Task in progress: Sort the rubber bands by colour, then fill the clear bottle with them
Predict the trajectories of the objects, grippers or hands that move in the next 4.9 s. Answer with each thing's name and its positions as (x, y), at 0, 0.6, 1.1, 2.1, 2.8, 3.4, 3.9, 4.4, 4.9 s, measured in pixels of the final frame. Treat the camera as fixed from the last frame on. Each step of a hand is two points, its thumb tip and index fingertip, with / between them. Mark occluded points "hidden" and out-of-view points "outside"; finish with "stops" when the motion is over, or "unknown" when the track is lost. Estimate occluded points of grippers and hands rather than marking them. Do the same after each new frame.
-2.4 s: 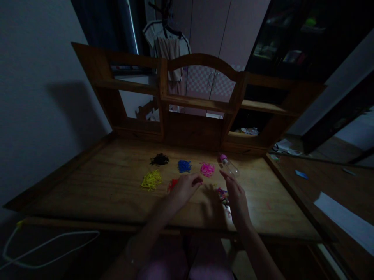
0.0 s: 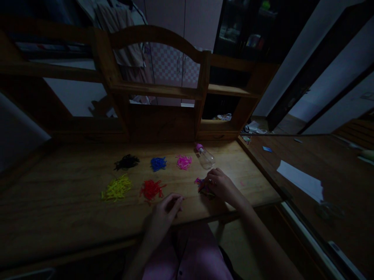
yellow rubber band: hidden hidden (206, 178) (207, 177) (197, 170) (116, 180) hidden hidden hidden
left hand: (183, 199)/(184, 203) (182, 200)/(183, 204) (184, 196)/(185, 198) (198, 187)/(199, 184) (197, 185)/(198, 183) (193, 184)/(192, 181) (190, 184)/(192, 182) (190, 183)/(191, 178) (190, 174)/(190, 170)
right hand: (211, 184)/(204, 184) (207, 183)/(206, 179) (208, 179)/(208, 176) (211, 179)/(208, 177) (199, 174)/(198, 172) (113, 180)/(119, 179) (154, 145)/(148, 145) (207, 175)/(205, 170) (204, 179)/(203, 179)

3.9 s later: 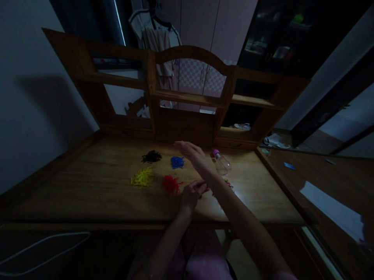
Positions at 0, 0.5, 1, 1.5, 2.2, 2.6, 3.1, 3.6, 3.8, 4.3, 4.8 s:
pink rubber band: hidden hidden hidden hidden hidden hidden hidden (221, 182) (220, 184) (206, 179) (198, 163)
left hand: (205, 186)/(207, 184) (206, 184)/(207, 180) (207, 175)/(207, 172) (204, 171)/(205, 165) (201, 193)/(203, 193) (210, 185)/(216, 181) (215, 183)/(217, 184) (224, 185)/(220, 180) (221, 187)/(217, 178) (207, 181)/(205, 176) (202, 164)/(206, 162)
right hand: (182, 144)/(175, 144) (224, 178)/(222, 174) (221, 183)/(219, 182) (226, 182)/(222, 179) (205, 150)/(202, 148) (241, 175)/(237, 172) (227, 187)/(224, 182) (226, 184)/(223, 184) (230, 183)/(227, 183) (233, 185)/(230, 183) (234, 187)/(231, 185)

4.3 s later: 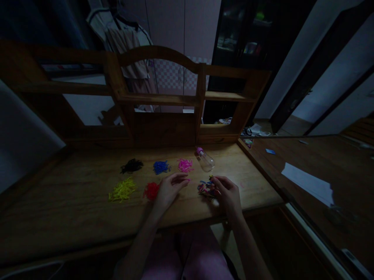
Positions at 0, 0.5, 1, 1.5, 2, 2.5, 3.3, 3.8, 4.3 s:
pink rubber band: (189, 180) (181, 164) hidden hidden hidden hidden hidden hidden hidden
small bunch of red rubber bands: hidden hidden hidden hidden hidden (184, 187) (192, 193) (188, 192) (188, 193)
left hand: (190, 182)/(188, 177) (186, 165)/(189, 162) (212, 186)/(213, 183) (166, 164)/(168, 160) (214, 183)/(214, 181) (183, 192)/(186, 186) (183, 193)/(192, 188) (184, 186)/(190, 176) (183, 187)/(191, 178)
right hand: (216, 180)/(214, 179) (217, 182)/(216, 180) (216, 182)/(215, 181) (216, 181)/(214, 181) (217, 182)/(212, 182) (208, 187)/(205, 182) (204, 187)/(202, 187) (222, 190)/(221, 189) (220, 189)/(219, 191)

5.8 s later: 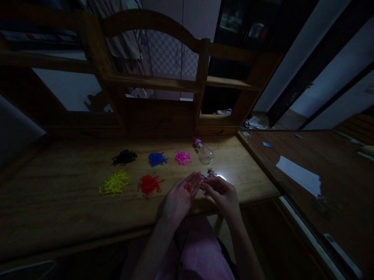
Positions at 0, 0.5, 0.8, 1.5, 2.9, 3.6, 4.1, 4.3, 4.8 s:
small bunch of red rubber bands: (188, 187) (188, 190) (188, 189) (186, 188) (186, 188) (185, 187) (184, 189) (176, 187) hidden
left hand: (185, 179)/(195, 173) (186, 180)/(195, 174) (184, 180)/(194, 172) (180, 179)/(190, 171) (181, 179)/(191, 171) (184, 182)/(190, 170) (185, 187)/(189, 170) (169, 185)/(176, 169) (140, 172)/(153, 169)
right hand: (204, 184)/(204, 184) (221, 178)/(220, 177) (219, 187)/(218, 184) (218, 185)/(219, 187) (205, 181)/(204, 180) (231, 174)/(225, 175) (234, 176)/(226, 179) stops

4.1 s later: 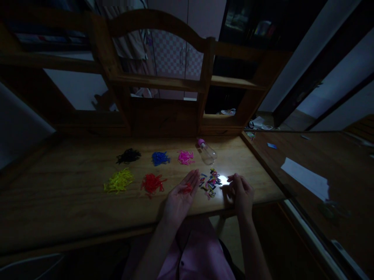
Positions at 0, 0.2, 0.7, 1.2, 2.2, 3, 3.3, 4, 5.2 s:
small bunch of red rubber bands: (186, 189) (178, 187) hidden hidden hidden hidden hidden hidden hidden
blue rubber band: hidden hidden hidden hidden hidden (200, 175) (198, 180) (199, 178) (188, 179)
left hand: (188, 187)/(192, 170) (172, 184)/(179, 169) (144, 171)/(157, 168) (192, 177)/(196, 174) (201, 179)/(202, 180) (199, 177)/(200, 176) (197, 182)/(198, 181) (198, 180)/(198, 183) (185, 180)/(185, 180)
right hand: (237, 177)/(230, 180) (238, 177)/(231, 181) (238, 177)/(231, 180) (238, 177)/(230, 180) (236, 178)/(229, 181) (235, 178)/(228, 181) (234, 177)/(228, 181) (235, 178)/(228, 181) (214, 182)/(211, 180)

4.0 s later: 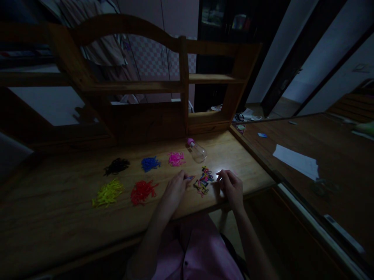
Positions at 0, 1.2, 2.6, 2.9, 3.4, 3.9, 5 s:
blue rubber band: (190, 178) (178, 181) hidden hidden hidden hidden hidden
red rubber band: hidden (190, 179) (166, 179) hidden hidden hidden hidden
left hand: (190, 180)/(190, 182) (175, 182)/(176, 182) (164, 181)/(167, 183) (154, 186)/(155, 181) (203, 177)/(204, 177) (196, 176)/(200, 176) (188, 179)/(189, 177)
right hand: (224, 172)/(218, 176) (203, 180)/(200, 178) (217, 172)/(213, 174) (216, 172)/(213, 174) (218, 171)/(215, 173) (216, 171)/(213, 171) (214, 171)/(213, 171)

